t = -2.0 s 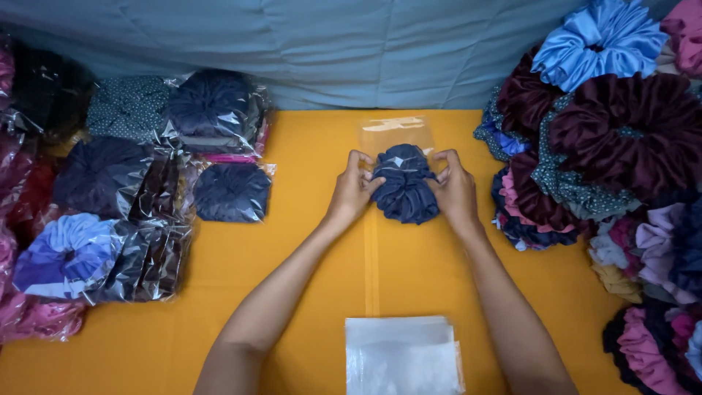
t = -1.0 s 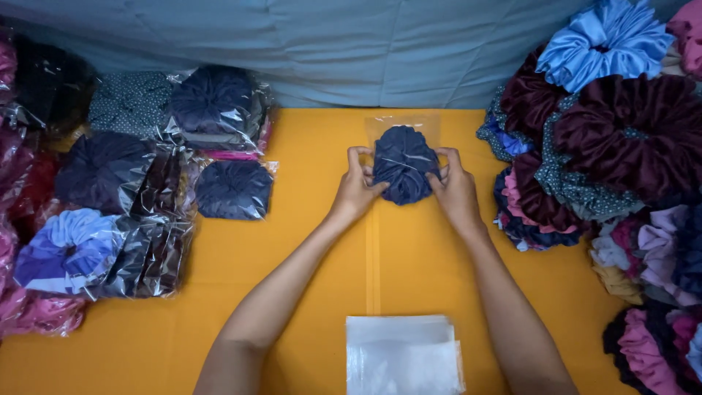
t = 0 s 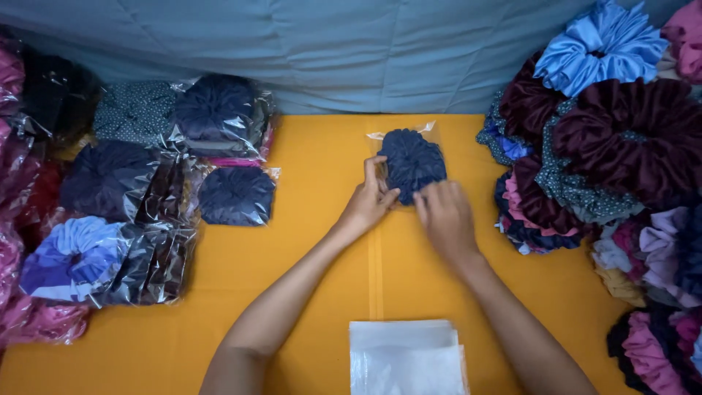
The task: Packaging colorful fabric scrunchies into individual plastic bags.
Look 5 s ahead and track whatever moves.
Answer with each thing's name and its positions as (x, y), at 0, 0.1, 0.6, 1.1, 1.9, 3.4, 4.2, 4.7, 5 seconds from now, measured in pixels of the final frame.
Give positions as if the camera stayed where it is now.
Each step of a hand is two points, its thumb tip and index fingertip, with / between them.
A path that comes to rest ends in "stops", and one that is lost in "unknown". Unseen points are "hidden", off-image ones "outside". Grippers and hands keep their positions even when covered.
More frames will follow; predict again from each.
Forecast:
left hand: (396, 191)/(386, 160) (397, 194)/(387, 162) (394, 201)/(392, 167) (390, 201)/(388, 167) (397, 230)/(407, 215) (406, 247)/(405, 214) (409, 251)/(404, 220) (425, 150)/(429, 139) (418, 146)/(425, 140)
right hand: (416, 197)/(424, 196) (413, 202)/(409, 186) (398, 176)/(400, 148) (406, 193)/(389, 171) (393, 183)/(392, 160) (389, 178)/(385, 150) (385, 178)/(381, 154) (380, 183)/(385, 160) (380, 179)/(387, 160)

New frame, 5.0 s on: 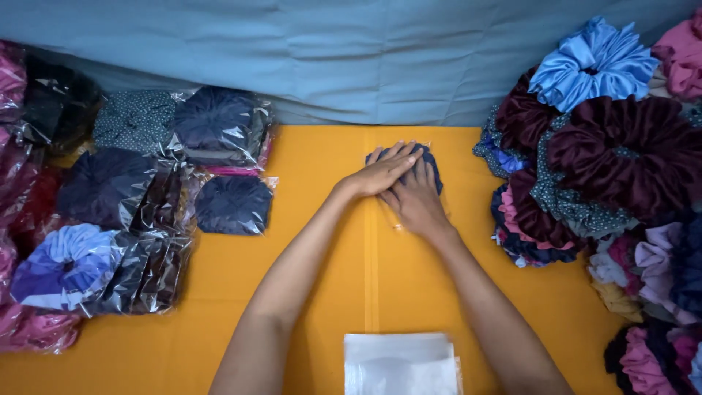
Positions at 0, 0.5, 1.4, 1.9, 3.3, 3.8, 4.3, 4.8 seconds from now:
left hand: (414, 159)/(421, 153) (413, 179)/(424, 159) (415, 186)/(427, 168) (417, 192)/(433, 171) (416, 193)/(431, 174) (413, 205)/(415, 194) (383, 228)/(388, 206) (378, 202)/(375, 198)
right hand: (377, 190)/(384, 172) (396, 203)/(412, 180) (386, 224)/(397, 197) (410, 232)/(403, 227) (437, 208)/(437, 205) (437, 198)/(439, 193) stops

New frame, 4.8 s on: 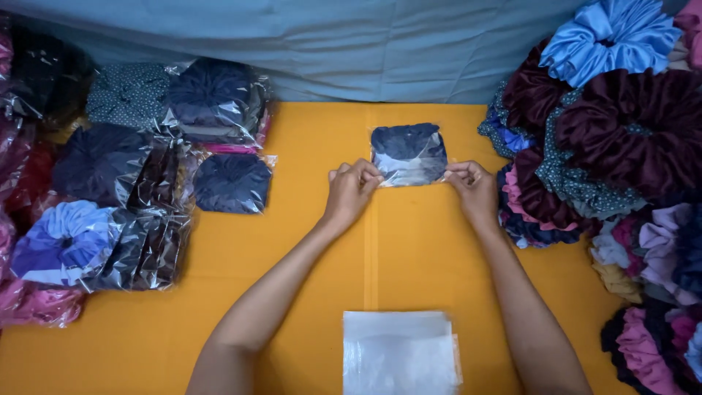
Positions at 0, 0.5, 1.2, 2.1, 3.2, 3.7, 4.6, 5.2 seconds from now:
navy scrunchie in clear plastic bag: (408, 154) (410, 155) (395, 150) (395, 151) (407, 185) stops
left hand: (381, 182)/(378, 178) (380, 178)/(375, 176) (365, 174)/(369, 166) (362, 173)/(367, 164) (375, 165)/(369, 169) (402, 185)/(395, 158) stops
right hand: (447, 175)/(447, 168) (448, 173)/(448, 169) (455, 170)/(460, 163) (432, 188)/(425, 164) (442, 158)/(445, 168) (435, 163)/(440, 169) (417, 180)/(422, 150) (413, 192)/(419, 160)

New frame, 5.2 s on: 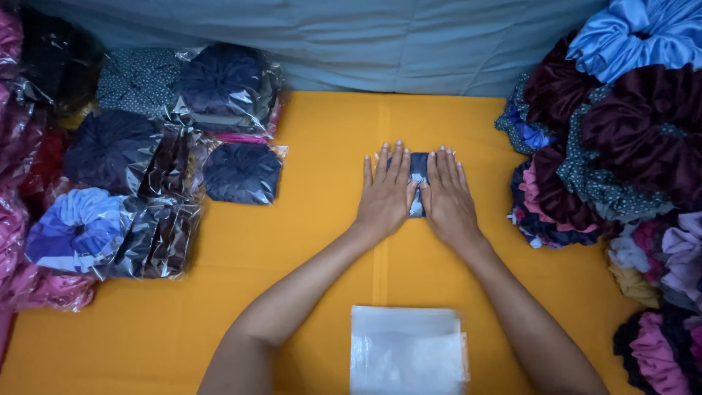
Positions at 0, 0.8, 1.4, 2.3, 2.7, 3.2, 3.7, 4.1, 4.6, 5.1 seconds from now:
navy scrunchie in clear plastic bag: (417, 184) (416, 184) (416, 184) (413, 182) (388, 183) (281, 187) (246, 170) (238, 172) stops
left hand: (415, 183)/(408, 152) (415, 182)/(406, 152) (415, 185)/(407, 152) (383, 158)/(378, 150) (353, 151)/(349, 147) (242, 154)/(239, 152) (217, 163)/(206, 154) (236, 184)/(211, 156) (232, 183)/(209, 155) (243, 169)/(224, 149)
right hand: (423, 186)/(431, 154) (422, 186)/(429, 157) (421, 187)/(428, 156) (434, 178)/(433, 148) (407, 180)/(420, 152) (303, 179)/(308, 152) (261, 161)/(273, 139) (251, 162)/(266, 142) (243, 157)/(260, 137) (296, 169)/(292, 140)

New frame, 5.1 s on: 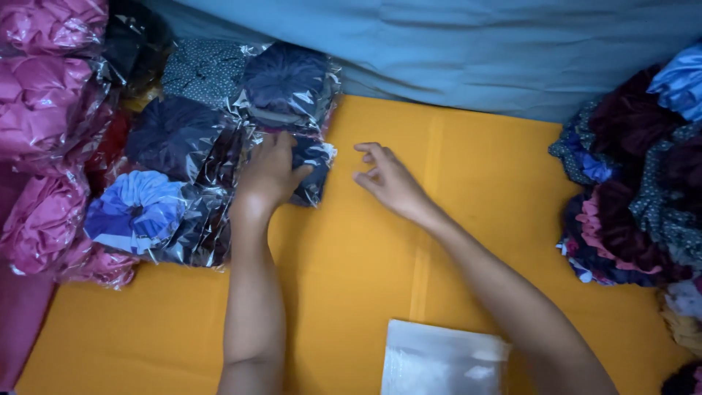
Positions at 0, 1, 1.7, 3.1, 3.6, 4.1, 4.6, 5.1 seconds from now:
maroon satin scrunchie: outside outside outside (494, 181) (483, 181) (479, 193) (478, 198) (475, 201)
left hand: (309, 172)/(293, 150) outside outside (488, 190)/(500, 177) (475, 165)/(465, 149) (484, 174)/(472, 147) (483, 186)/(468, 175) (479, 182)/(493, 157)
right hand: (359, 177)/(358, 148) outside outside (511, 200)/(535, 149) (519, 201)/(539, 152) (514, 183)/(521, 170) (515, 181)/(522, 175) (501, 192)/(510, 187)

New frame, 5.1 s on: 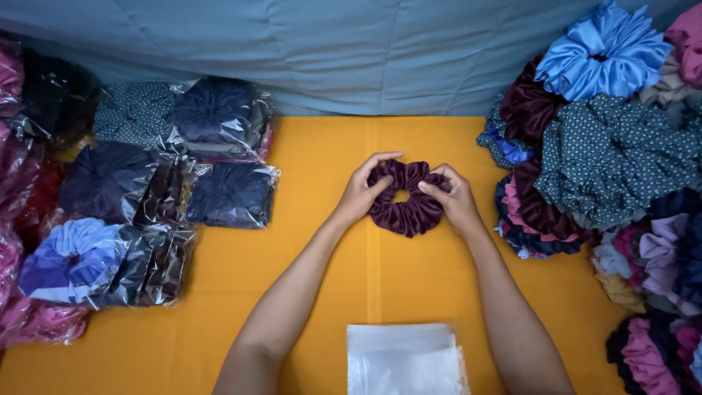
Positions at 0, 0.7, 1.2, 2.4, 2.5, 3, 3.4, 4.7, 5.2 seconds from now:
maroon satin scrunchie: (405, 197) (403, 204) (414, 188) (406, 178) (411, 178) (404, 168) (402, 165) stops
left hand: (393, 178)/(399, 154) (398, 181)/(400, 171) (399, 183)/(392, 152) (375, 165)/(378, 147) (395, 178)/(404, 169) (404, 200)/(419, 189) (390, 193)/(404, 189) (399, 200)/(401, 190) (401, 198)/(404, 187)
right hand: (418, 185)/(425, 178) (409, 200)/(414, 188) (436, 169)/(439, 158) (431, 178)/(441, 148) (434, 180)/(444, 150) (434, 174)/(443, 152) (432, 172)/(432, 162) (429, 185)/(428, 165) (407, 204)/(410, 174)

